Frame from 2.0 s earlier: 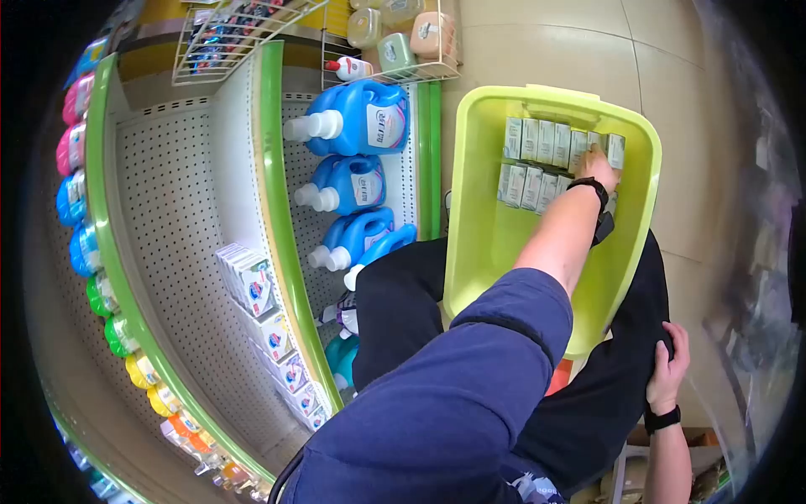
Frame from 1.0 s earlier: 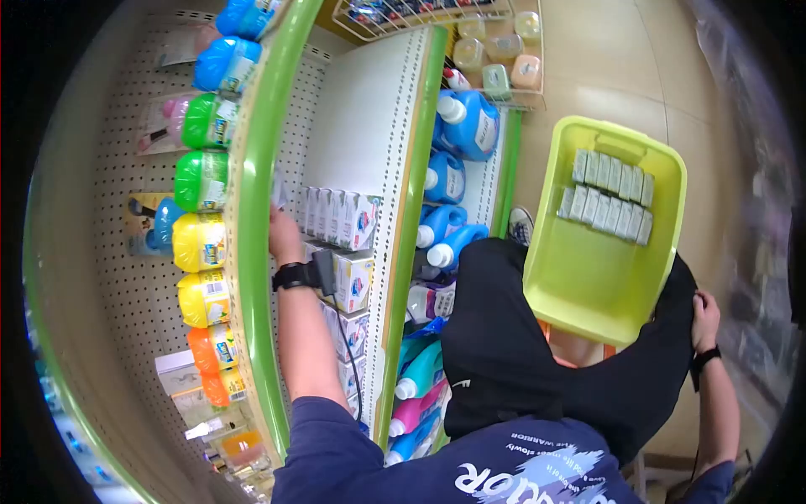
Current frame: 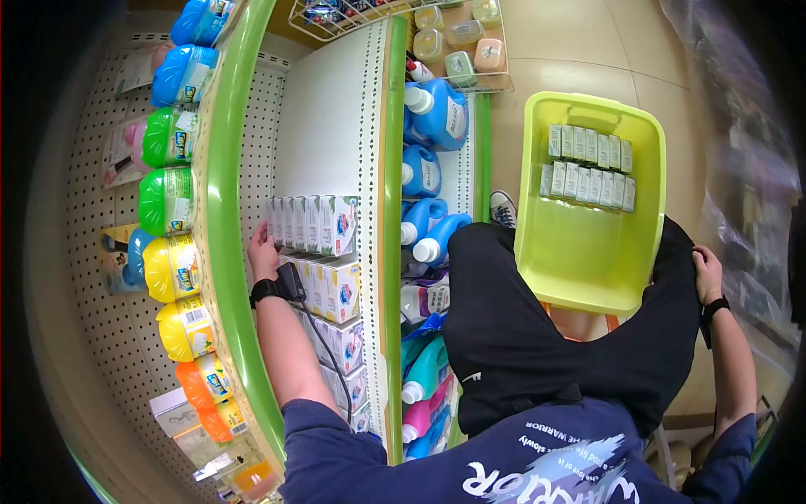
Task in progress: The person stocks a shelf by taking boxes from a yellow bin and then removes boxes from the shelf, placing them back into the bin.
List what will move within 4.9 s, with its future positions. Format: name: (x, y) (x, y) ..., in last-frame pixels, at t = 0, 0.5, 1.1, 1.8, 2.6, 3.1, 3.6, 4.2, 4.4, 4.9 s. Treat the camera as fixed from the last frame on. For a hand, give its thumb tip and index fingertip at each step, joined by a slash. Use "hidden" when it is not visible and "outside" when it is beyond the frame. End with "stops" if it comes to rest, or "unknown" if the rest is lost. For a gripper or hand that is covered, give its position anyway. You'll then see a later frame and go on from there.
white and green soap box: (554, 141) (554, 141) (554, 141) (552, 140) (511, 151) (542, 191) (557, 139) (548, 134) (553, 137) (554, 144)
left hand: (272, 237)/(267, 220) (383, 182)/(388, 149) (556, 203)/(547, 195) (560, 152)/(551, 147) (500, 176)/(498, 159) (542, 207)/(537, 199) (565, 153)/(555, 149) (552, 144)/(540, 139) (559, 148)/(546, 144) (564, 194)/(554, 188)

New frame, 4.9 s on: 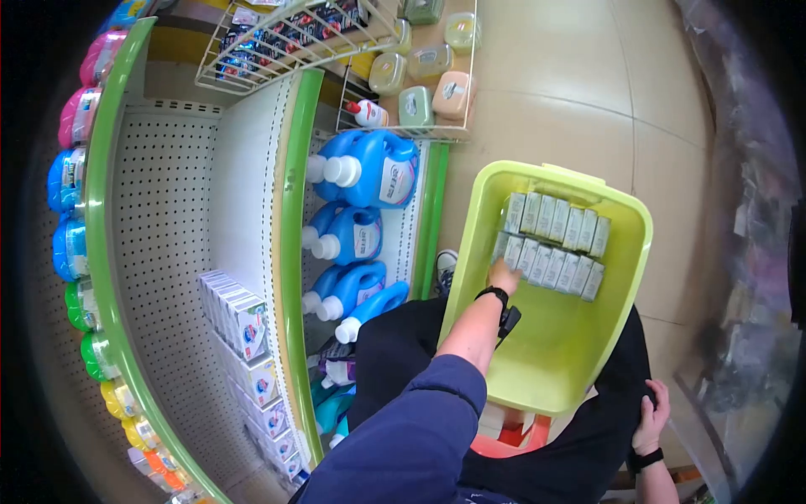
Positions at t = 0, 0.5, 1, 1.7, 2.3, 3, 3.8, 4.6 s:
white soap box: (513, 252) (507, 263) (191, 298) (242, 269) stops
white soap box: (526, 258) (526, 258) (526, 258) (526, 258) (526, 258) (522, 252) (223, 263) (239, 256)
left hand: (518, 272)/(509, 261) (511, 279)/(501, 271) (201, 316)/(186, 281) (238, 280)/(224, 255) (520, 298)/(519, 277) (532, 263)/(522, 253) (212, 266)/(203, 249) (220, 247)/(223, 233)

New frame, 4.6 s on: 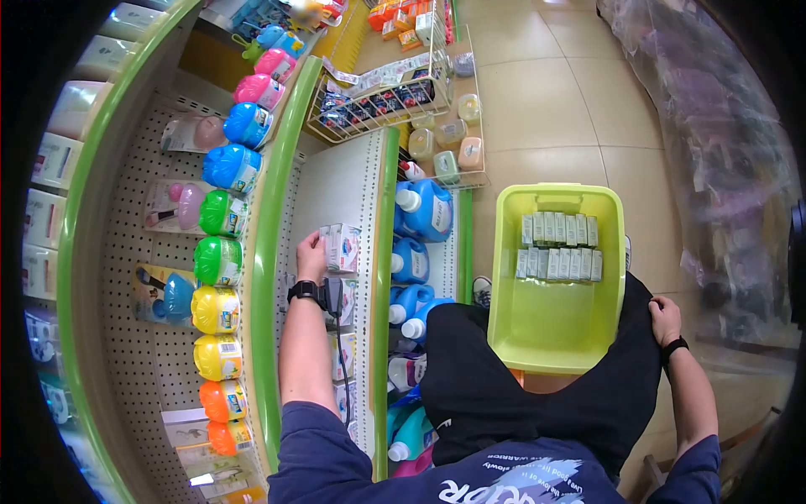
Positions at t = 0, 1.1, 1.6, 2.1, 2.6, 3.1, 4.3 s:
white soap box: (553, 263) (550, 260) (534, 233) (290, 249) (322, 247) (322, 246) hidden
left hand: (323, 237)/(323, 231) (561, 266)/(552, 263) (533, 242)/(528, 223) (288, 247)/(270, 239) (311, 246)/(309, 242) (312, 241)/(309, 237) (566, 261)/(562, 259)

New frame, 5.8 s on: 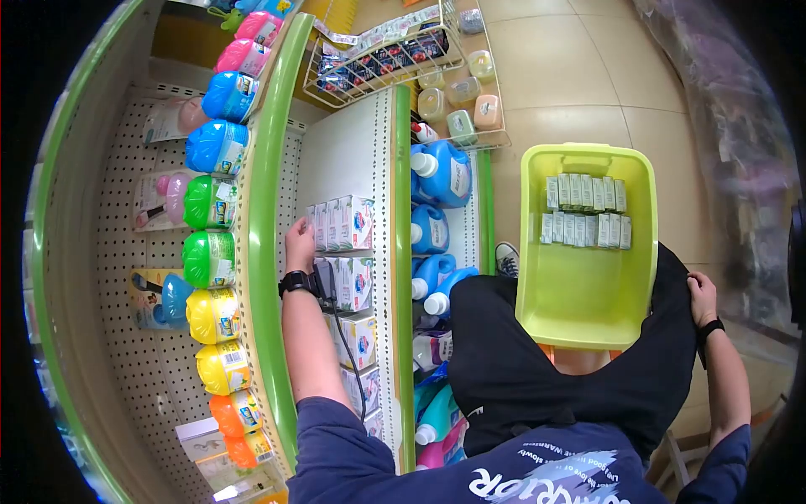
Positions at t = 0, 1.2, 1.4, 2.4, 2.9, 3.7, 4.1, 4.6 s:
white soap box: (603, 229) (602, 225) (600, 223) (291, 218) (309, 228) hidden hidden hidden
left hand: (312, 224)/(308, 216) (611, 235)/(598, 230) (607, 234)/(600, 231) (293, 226)/(278, 222) (303, 229)/(294, 224) (346, 177)/(332, 159) (614, 241)/(605, 231) (611, 234)/(604, 231)

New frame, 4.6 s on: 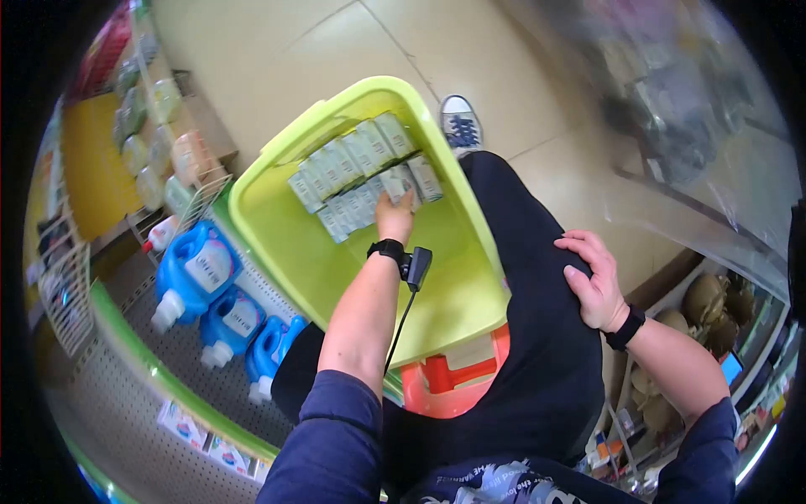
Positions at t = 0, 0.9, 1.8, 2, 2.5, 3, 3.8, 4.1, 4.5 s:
white soap box: (397, 185) (171, 428) hidden hidden (171, 434) stops
left hand: (408, 192)/(398, 189) (170, 440)/(163, 442) (163, 481)/(147, 477) (153, 440)/(137, 431) (249, 463)/(219, 469) (229, 476)/(215, 474) (227, 468)/(211, 463) (226, 468)/(210, 461) (231, 471)/(213, 467)
right hand: (569, 276)/(563, 248) (552, 264)/(551, 246) (554, 254)/(548, 239) (559, 262)/(554, 247) (549, 254)/(545, 238) (549, 258)/(547, 240) stops

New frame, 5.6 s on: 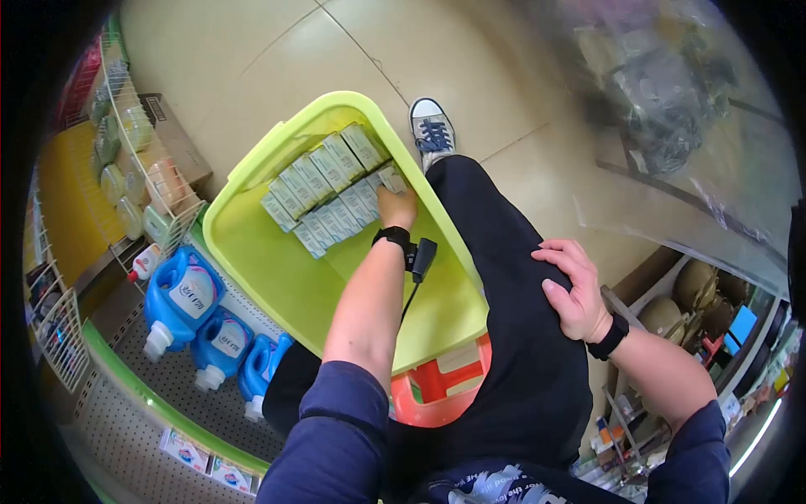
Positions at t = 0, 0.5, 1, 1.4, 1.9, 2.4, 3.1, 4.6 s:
white soap box: (393, 180) (222, 392) (181, 454) (173, 469) (172, 454) (172, 455) outside hidden
left hand: (410, 187)/(391, 187) (240, 393)/(203, 348) outside/(184, 502) (172, 475)/(168, 472) (177, 458)/(170, 451) (179, 458)/(169, 452) (231, 466)/(211, 459) (293, 206)/(278, 175)
right hand: (547, 287)/(542, 257) (530, 291)/(524, 274) (527, 278)/(526, 257) (547, 256)/(537, 240) (542, 258)/(533, 241) (540, 260)/(532, 242) (503, 302)/(517, 271) (530, 297)/(525, 261)

